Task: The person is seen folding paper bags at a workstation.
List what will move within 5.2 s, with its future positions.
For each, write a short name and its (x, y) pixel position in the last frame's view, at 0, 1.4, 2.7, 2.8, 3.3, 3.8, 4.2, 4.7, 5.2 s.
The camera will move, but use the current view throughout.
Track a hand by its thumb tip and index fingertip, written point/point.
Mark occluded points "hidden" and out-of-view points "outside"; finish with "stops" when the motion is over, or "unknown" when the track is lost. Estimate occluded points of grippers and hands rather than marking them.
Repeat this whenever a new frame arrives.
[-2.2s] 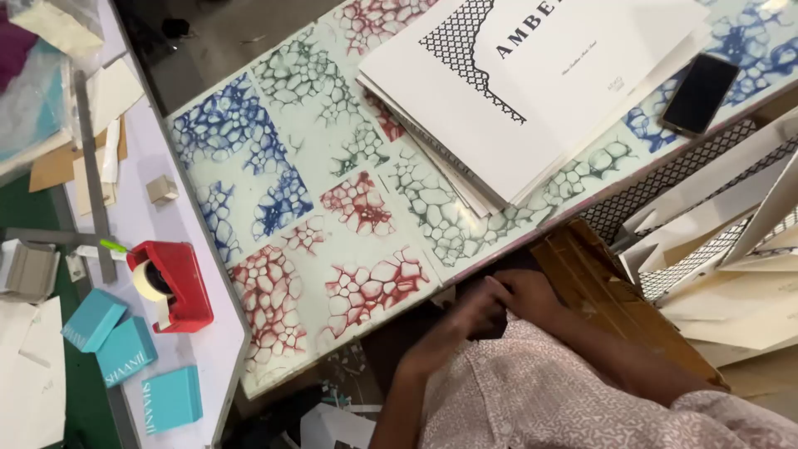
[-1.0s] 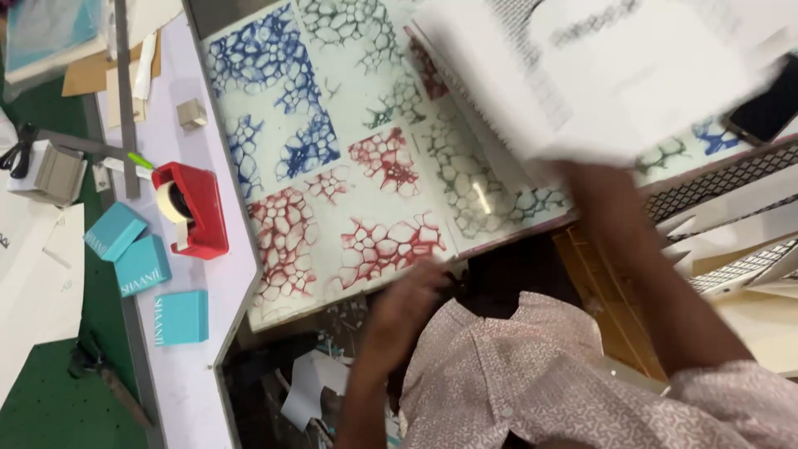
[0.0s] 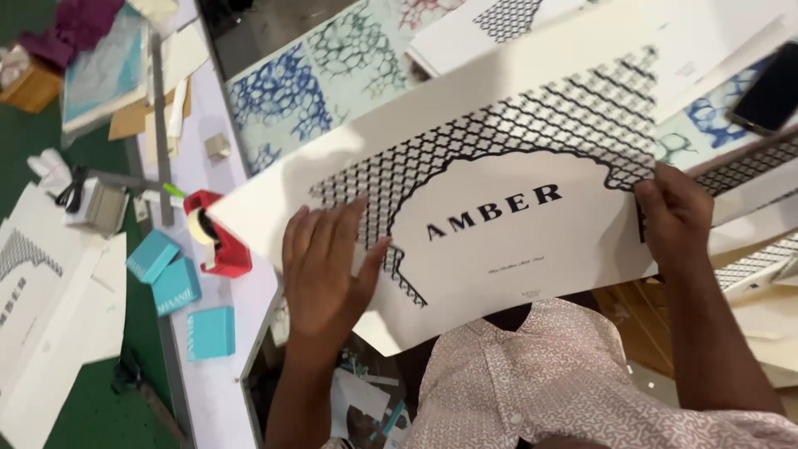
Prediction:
white AMBER paper bag with black lattice print: (480, 206) (452, 182) (329, 197) (346, 158) (368, 143) (293, 173) (322, 181) (359, 161) (341, 141)
left hand: (388, 243)/(360, 198) (420, 347)/(403, 328) (429, 305)/(400, 277) (391, 281)/(357, 252) (402, 258)/(385, 234) (407, 234)/(392, 236) (416, 230)/(378, 218) (429, 231)/(421, 220) (438, 189)/(427, 173)
right hand: (641, 184)/(650, 208) (353, 352)/(392, 311) (413, 326)/(424, 287) (450, 235)/(495, 178) (370, 261)/(378, 235) (388, 291)/(360, 240) (409, 223)/(403, 205) (426, 183)/(404, 152) (472, 204)/(475, 152)

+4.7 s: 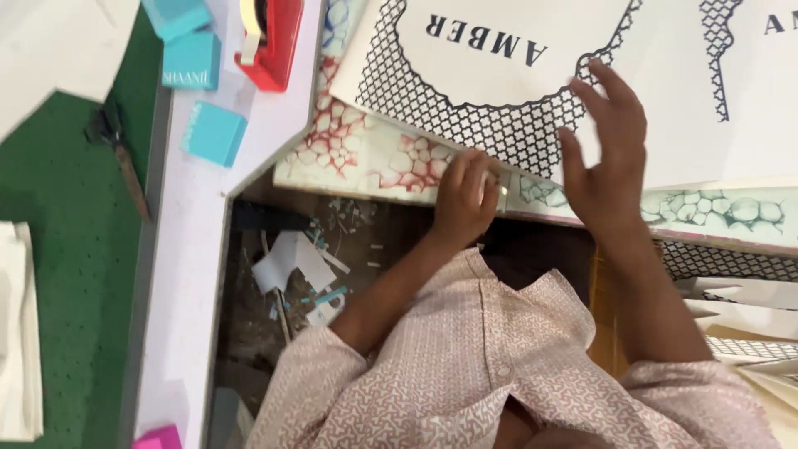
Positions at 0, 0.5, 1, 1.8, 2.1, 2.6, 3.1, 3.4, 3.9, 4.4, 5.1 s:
white AMBER paper bag with black lattice print: (511, 62) (482, 21) (562, 52) (583, 117) (534, 110) (484, 103) (465, 119) (473, 117) (464, 115) (460, 97) (467, 108)
left hand: (497, 179)/(495, 163) (527, 140)/(530, 117) (579, 209)/(585, 197) (378, 158)/(354, 135) (365, 163)/(359, 175) (370, 206)/(360, 175) (341, 209)/(318, 193) (394, 231)/(381, 228) (346, 216)/(327, 167) (391, 144)/(349, 112) (384, 146)/(339, 118)
right hand: (547, 132)/(563, 84) (560, 179)/(606, 128) (556, 157)/(568, 119) (706, 252)/(697, 261) (672, 241)/(681, 231) (578, 166)/(574, 145) (541, 195)/(542, 178) (590, 171)/(585, 171) (582, 210)/(568, 172) (525, 129)/(556, 90) (532, 97)/(575, 61)

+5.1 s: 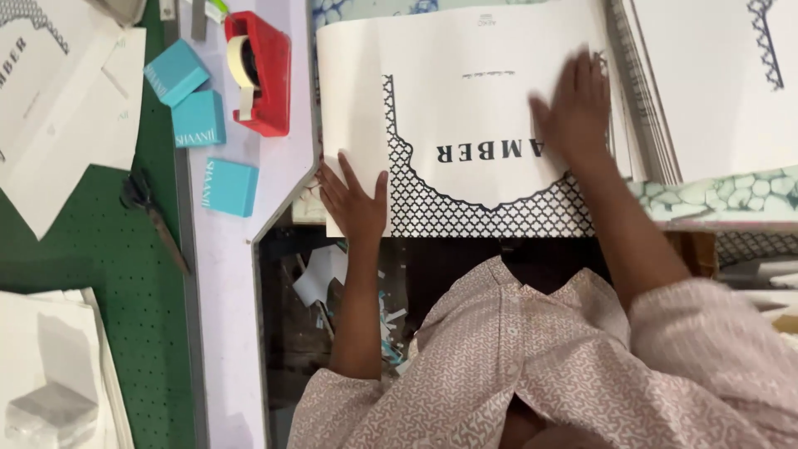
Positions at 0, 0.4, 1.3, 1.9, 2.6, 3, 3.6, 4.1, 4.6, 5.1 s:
white AMBER paper bag with black lattice print: (464, 125) (490, 113) (499, 112) (468, 114) (457, 117) (458, 115) (427, 98) (438, 102) (430, 124) (421, 118)
left hand: (386, 174)/(338, 154) (414, 88)/(365, 64) (410, 190)/(363, 184) (333, 229)/(346, 227) (341, 200)/(342, 188) (366, 191)/(369, 181) (327, 115)/(313, 104) (361, 129)/(325, 104) (391, 138)/(361, 102) (404, 148)/(386, 102)
right hand: (532, 102)/(574, 58) (561, 169)/(578, 129) (578, 156)/(599, 123) (628, 204)/(622, 207) (592, 163)/(585, 135) (573, 147)/(590, 130) (544, 123)/(601, 74) (533, 99)/(559, 64) (501, 101)/(515, 103) (489, 56)/(491, 26)

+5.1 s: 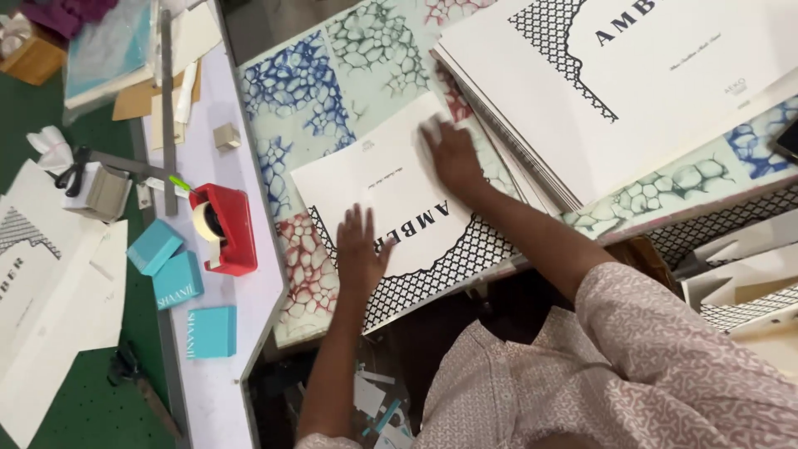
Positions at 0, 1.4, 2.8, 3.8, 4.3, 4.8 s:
white AMBER paper bag with black lattice print: (399, 210) (400, 220) (403, 203) (390, 240) (400, 250) (414, 240)
left hand: (394, 238)/(366, 208) (346, 183)/(312, 174) (341, 315)/(325, 297) (444, 289)/(410, 246) (452, 290)/(396, 230) (473, 262)/(412, 213)
right hand: (434, 146)/(427, 126) (410, 178)/(423, 137) (510, 215)/(520, 172) (474, 253)/(474, 253) (469, 210)/(475, 204) (429, 273)/(405, 215)

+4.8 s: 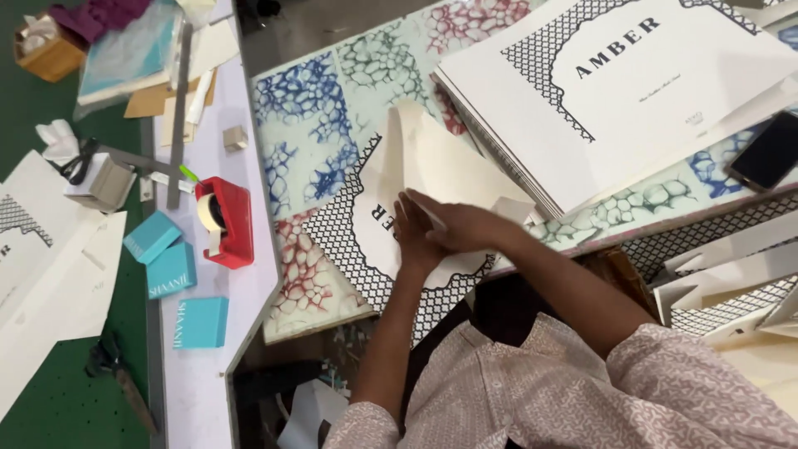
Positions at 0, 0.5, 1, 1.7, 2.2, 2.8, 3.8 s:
white AMBER paper bag with black lattice print: (411, 218) (410, 208) (403, 211) (405, 226) (399, 198) (375, 191) (386, 196)
left hand: (466, 248)/(410, 199) (431, 213)/(381, 165) (418, 196)/(397, 156) (371, 181)/(371, 168) (431, 241)/(416, 209) (469, 258)/(439, 221) (468, 268)/(475, 234)
right hand: (424, 243)/(405, 188) (427, 237)/(410, 184) (415, 262)/(378, 238) (483, 257)/(482, 243) (471, 254)/(465, 241) (441, 281)/(443, 268) (503, 216)/(498, 184)

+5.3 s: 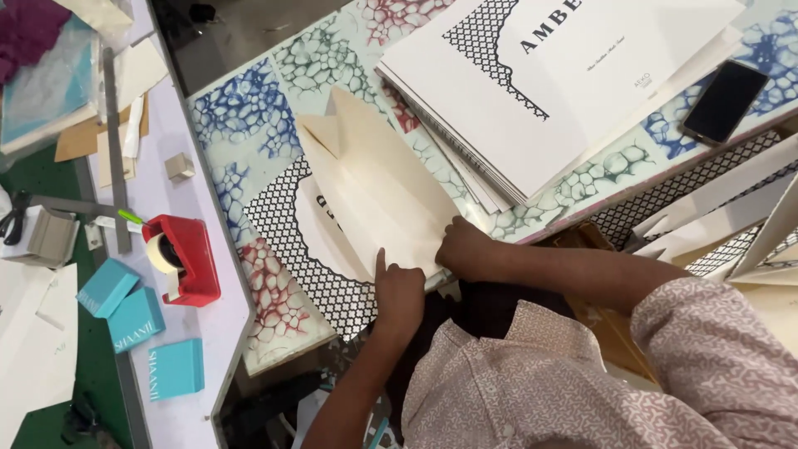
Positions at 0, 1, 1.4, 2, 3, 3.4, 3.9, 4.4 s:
white AMBER paper bag with black lattice print: (359, 212) (351, 205) (358, 212) (366, 217) (359, 207) (369, 227) (364, 211) (385, 244)
left hand: (414, 281)/(414, 289) (406, 282)/(403, 289) (409, 287)/(402, 279) (413, 252)/(394, 221) (397, 229)/(382, 215) (379, 242)/(365, 218) (361, 239)/(358, 222) (329, 173)/(321, 161)
right hand: (459, 270)/(460, 264) (443, 268)/(447, 267) (451, 253)/(448, 250) (437, 258)/(414, 205) (394, 228)/(392, 200) (395, 242)/(395, 217) (373, 258)/(370, 223) (395, 286)/(390, 251)

